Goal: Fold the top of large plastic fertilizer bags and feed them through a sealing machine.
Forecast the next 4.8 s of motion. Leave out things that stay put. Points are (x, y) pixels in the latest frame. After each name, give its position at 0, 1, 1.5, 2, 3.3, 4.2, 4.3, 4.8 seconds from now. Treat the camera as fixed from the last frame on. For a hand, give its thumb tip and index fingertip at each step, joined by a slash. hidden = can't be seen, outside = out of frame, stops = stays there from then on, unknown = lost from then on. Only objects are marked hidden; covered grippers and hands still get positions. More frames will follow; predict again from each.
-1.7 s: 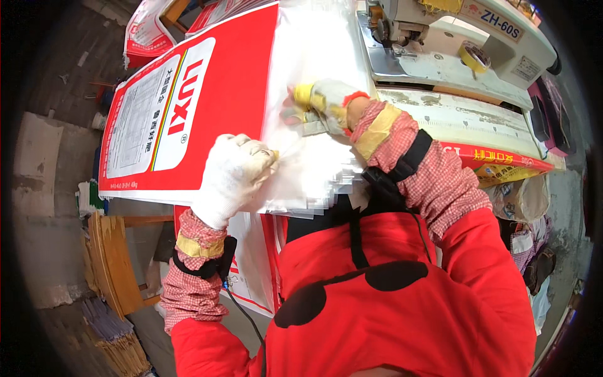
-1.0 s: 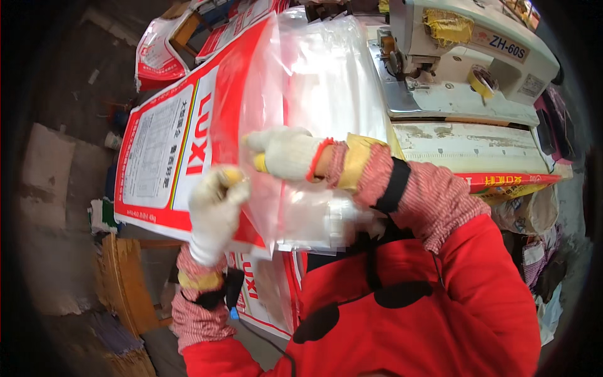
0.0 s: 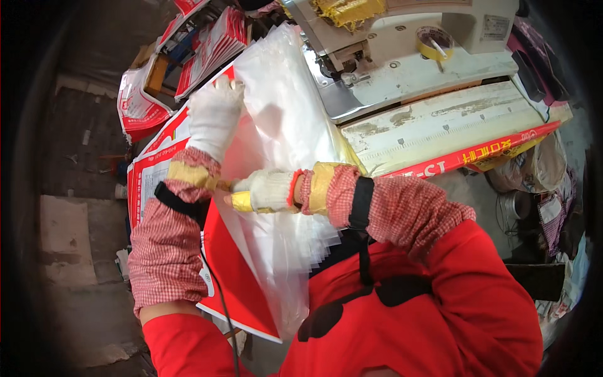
red and white LUXI fertilizer bag with clear liner: (226, 240) (266, 240) (261, 239) (305, 229) (277, 150) (256, 158) (282, 107) (266, 151)
left hand: (231, 96)/(231, 89) (202, 13)/(193, 17) (187, 11)/(177, 27) (305, 70)/(305, 69) (269, 35)/(272, 33) (298, 126)/(292, 127) (321, 183)/(287, 184) (353, 289)/(344, 271)
right hand: (232, 206)/(229, 191) (357, 163)/(360, 130) (314, 199)/(321, 189) (412, 226)/(406, 213) (333, 108)/(332, 104) (328, 111)/(324, 108) (330, 113)/(327, 115) (342, 149)/(342, 149)

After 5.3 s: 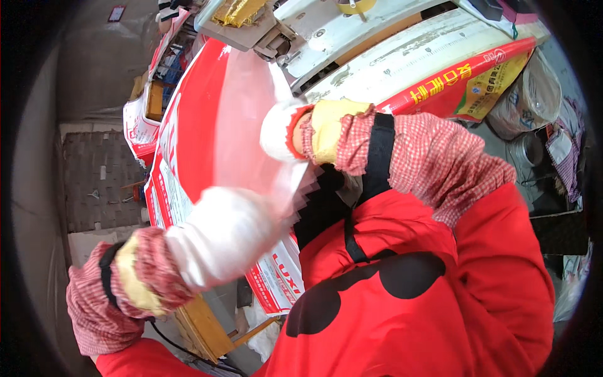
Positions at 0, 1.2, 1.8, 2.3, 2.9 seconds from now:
red and white LUXI fertilizer bag with clear liner: (205, 146) (203, 142) (203, 120) (199, 118) (200, 108)
left hand: (265, 241)/(253, 234) (266, 229)/(266, 219) (280, 203)/(277, 193) (314, 203)/(316, 187) (249, 190)/(245, 185)
right hand: (288, 141)/(288, 135) (294, 96)/(298, 89) (308, 79)/(313, 80) (275, 87)/(262, 98) (298, 101)/(305, 97)

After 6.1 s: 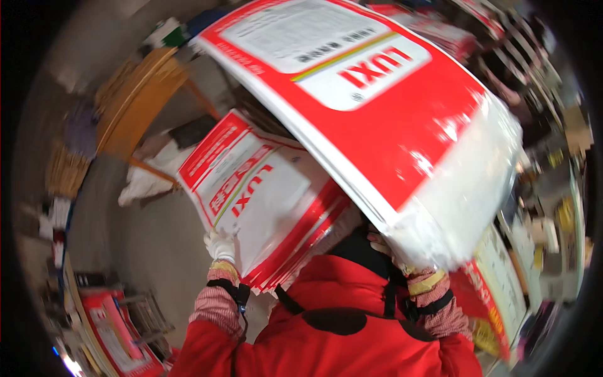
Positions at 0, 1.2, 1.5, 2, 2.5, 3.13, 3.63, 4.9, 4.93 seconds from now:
red and white LUXI fertilizer bag with clear liner: (259, 193) (358, 266) stops
red and white LUXI fertilizer bag with clear liner: (372, 80) (364, 79) (369, 80) (349, 100) (341, 152) (353, 117) (403, 181) (396, 218) (396, 216)
left hand: (229, 240)/(214, 234) (435, 162)/(427, 153) (404, 93)/(398, 93) (331, 262)/(337, 262) (494, 142)/(507, 140) (521, 70)/(519, 63) (560, 90)/(548, 66) (501, 154)/(503, 154) (501, 154)/(503, 155)
right hand: (383, 224)/(372, 220) (436, 140)/(432, 148) (448, 154)/(455, 151) (456, 132)/(454, 136) (433, 155)/(436, 132) (343, 203)/(334, 177) (493, 266)/(511, 260) (457, 302)/(458, 291) (457, 300)/(459, 289)

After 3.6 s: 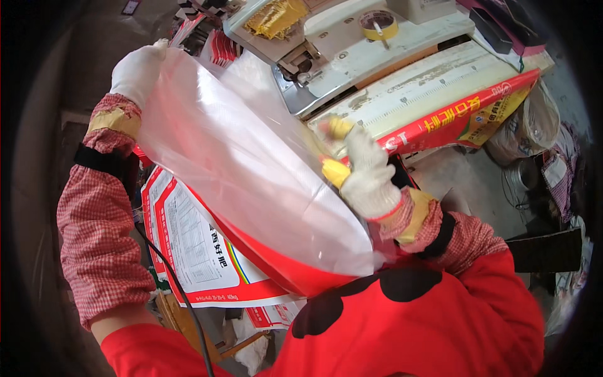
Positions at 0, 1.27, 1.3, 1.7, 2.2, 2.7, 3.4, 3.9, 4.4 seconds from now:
red and white LUXI fertilizer bag with clear liner: (245, 217) (283, 221) (283, 220) (282, 214) (245, 161) (243, 99) (225, 133) (219, 137) (233, 143)
left hand: (163, 48)/(154, 56) (274, 76)/(276, 72) (274, 76)/(277, 72) (286, 86)/(285, 86) (218, 35)/(219, 29) (260, 163)/(269, 140) (246, 147)/(250, 143) (196, 201)/(185, 192) (312, 253)/(316, 248)
right hand: (333, 153)/(333, 120) (390, 189)/(381, 181) (388, 188)/(380, 179) (390, 207)/(386, 183) (312, 118)/(313, 116) (305, 99)/(306, 96) (304, 102)/(300, 98) (291, 101)/(295, 101) (304, 115)/(309, 103)

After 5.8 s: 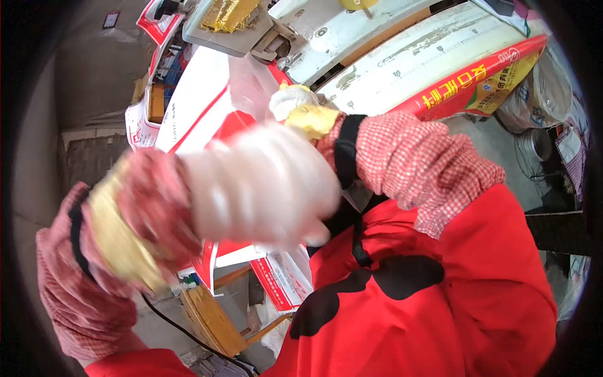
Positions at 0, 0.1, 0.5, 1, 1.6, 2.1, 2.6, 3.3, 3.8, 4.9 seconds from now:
red and white LUXI fertilizer bag with clear liner: (207, 118) (203, 189) (210, 141) (207, 140) (193, 107) (183, 156) (183, 167) (216, 185) (263, 278) (261, 285)
left hand: (291, 207)/(281, 196) (246, 170)/(229, 154) (310, 243)/(316, 223) (278, 178)/(281, 174) (263, 87)/(262, 85) (221, 254)/(219, 252) (95, 254)/(82, 255) (203, 255)/(213, 246) (314, 331)/(318, 325) (260, 301)/(247, 301)
right hand: (312, 134)/(308, 140) (307, 147)/(301, 153) (326, 176)/(321, 173) (292, 109)/(295, 111) (281, 73)/(268, 82) (281, 108)/(260, 95) (240, 201)/(232, 187) (267, 129)/(255, 139) (245, 250)/(261, 250) (238, 217)/(219, 265)

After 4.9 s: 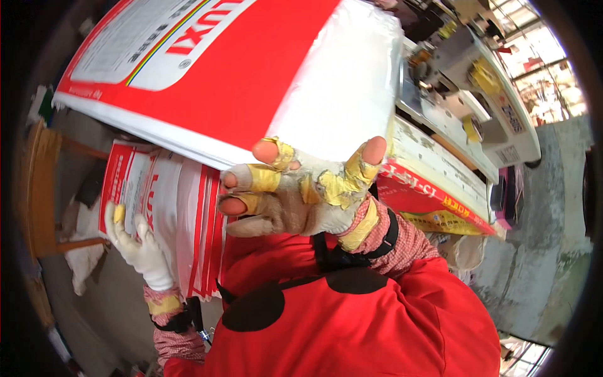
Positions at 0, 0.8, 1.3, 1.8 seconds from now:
left hand: (142, 223)/(124, 210) (393, 170)/(398, 154) (415, 178)/(413, 176) (421, 169)/(421, 161)
right hand: (390, 142)/(261, 142) (409, 153)/(393, 116) (428, 166)/(417, 161) (479, 141)/(478, 141)

